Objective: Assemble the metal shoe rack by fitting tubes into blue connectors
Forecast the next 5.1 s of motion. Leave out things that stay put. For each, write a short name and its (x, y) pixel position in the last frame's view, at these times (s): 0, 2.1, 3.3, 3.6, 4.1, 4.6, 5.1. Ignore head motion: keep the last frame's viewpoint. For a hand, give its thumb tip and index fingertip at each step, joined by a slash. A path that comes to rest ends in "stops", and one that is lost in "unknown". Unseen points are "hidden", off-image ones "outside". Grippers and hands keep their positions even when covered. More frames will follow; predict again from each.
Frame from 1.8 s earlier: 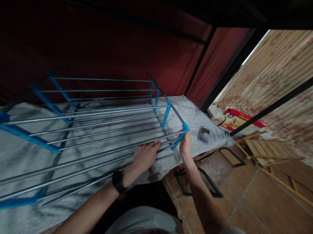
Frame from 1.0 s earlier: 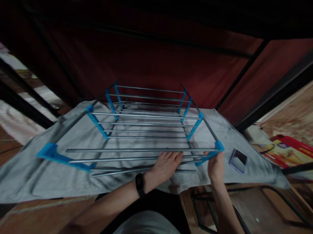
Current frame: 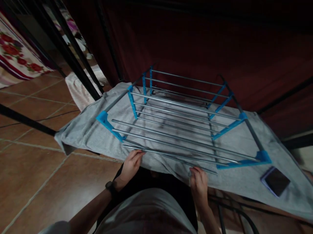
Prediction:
metal shoe rack with blue connectors: (174, 120) (173, 124) (173, 124) (175, 124) (177, 121) (179, 117) (183, 116)
silver metal tube: (170, 154) (170, 151) (170, 151) (170, 151) (171, 147) stops
left hand: (140, 157)/(145, 154) (111, 128)/(120, 134) stops
right hand: (194, 176)/(190, 170) (176, 154)/(173, 149) (177, 154)/(173, 149) (177, 154)/(173, 149) (175, 153)/(171, 147) (219, 182)/(220, 175) (247, 165)/(230, 158)

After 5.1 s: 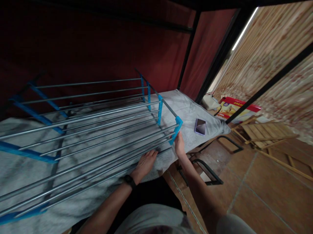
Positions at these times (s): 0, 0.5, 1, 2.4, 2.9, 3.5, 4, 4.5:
metal shoe rack with blue connectors: (115, 127) (116, 126) (116, 126) (109, 132) (105, 132) (115, 129) stops
silver metal tube: (110, 153) (110, 153) (110, 153) (110, 153) (110, 153) (110, 153) (109, 156) (105, 157)
silver metal tube: (120, 172) (119, 168) (119, 168) (121, 172) (113, 175) (100, 186) stops
left hand: (152, 159)/(158, 154) (155, 154)/(158, 149) (155, 154)/(158, 149) (153, 159)/(155, 159) (146, 174)/(149, 167) outside outside outside

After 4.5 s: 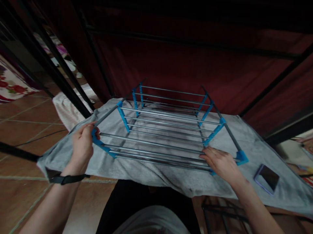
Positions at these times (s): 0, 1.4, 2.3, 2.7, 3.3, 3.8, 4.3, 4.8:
silver metal tube: (165, 146) (171, 148) stops
left hand: (94, 126)/(99, 124) (99, 124)/(105, 124) (99, 124)/(107, 124) stops
right hand: (202, 157)/(204, 157) (210, 161)/(210, 157) (213, 161)/(209, 157) (214, 161)/(209, 158) (214, 160)/(210, 155) stops

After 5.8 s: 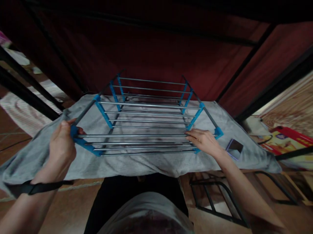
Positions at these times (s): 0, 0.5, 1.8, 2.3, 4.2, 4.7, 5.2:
silver metal tube: (149, 135) (147, 136) (144, 141) (141, 141) (142, 142) (143, 141) (141, 138)
left hand: (67, 121)/(76, 119) (141, 156)/(148, 148) (178, 145)/(182, 145) (177, 143)/(181, 145) (176, 144)/(182, 139) (180, 169)/(187, 162) (186, 141)/(194, 138)
right hand: (188, 138)/(185, 134) (223, 139)/(213, 136) (222, 139)/(209, 141) (213, 138)/(201, 140) (209, 138)/(198, 138) (214, 142)/(212, 137) (217, 135)/(209, 129)

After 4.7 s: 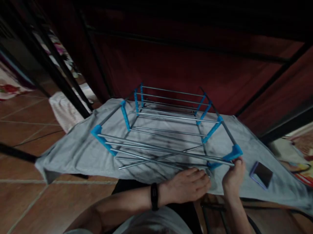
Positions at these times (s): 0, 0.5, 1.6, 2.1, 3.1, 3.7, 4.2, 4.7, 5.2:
silver metal tube: (162, 149) (160, 145) (163, 144) (164, 143) (166, 144) (167, 144) stops
left hand: (201, 187)/(209, 181) (208, 157)/(217, 155) (228, 155)/(231, 154) (231, 154)/(229, 157) (228, 155)/(227, 155) (228, 154)/(228, 155) (228, 152)/(229, 153) (227, 153)/(226, 155) (228, 155)/(226, 153)
right hand: (240, 163)/(236, 156) (246, 156)/(233, 147) (237, 146)/(233, 138) (236, 146)/(232, 137) stops

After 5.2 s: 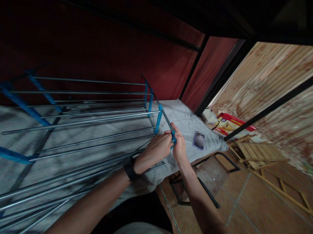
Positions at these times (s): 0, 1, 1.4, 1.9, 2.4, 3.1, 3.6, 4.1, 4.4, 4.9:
metal shoe rack with blue connectors: (106, 128) (106, 132) (106, 132) (106, 132) (106, 132) (105, 128) (104, 129) (101, 134) (99, 138) (99, 138)
silver metal tube: (100, 164) (92, 167) stops
silver metal tube: (92, 185) (104, 189) (108, 184) (94, 185) (93, 182) (92, 183) (92, 183) (99, 186) (105, 187) (102, 183)
left hand: (172, 144)/(171, 142) (88, 223)/(104, 201) (106, 203)/(118, 184) (134, 167)/(142, 158) (139, 166)/(144, 159) (134, 168)/(144, 159) (134, 169)/(144, 160) (138, 181)/(147, 169) (78, 215)/(87, 196) (55, 214)/(72, 194)
right hand: (176, 132)/(172, 124) (156, 183)/(154, 173) (147, 174)/(142, 170) (144, 164)/(139, 161) (173, 157)/(174, 151) (173, 150)/(165, 146) (172, 151)/(164, 150) unknown

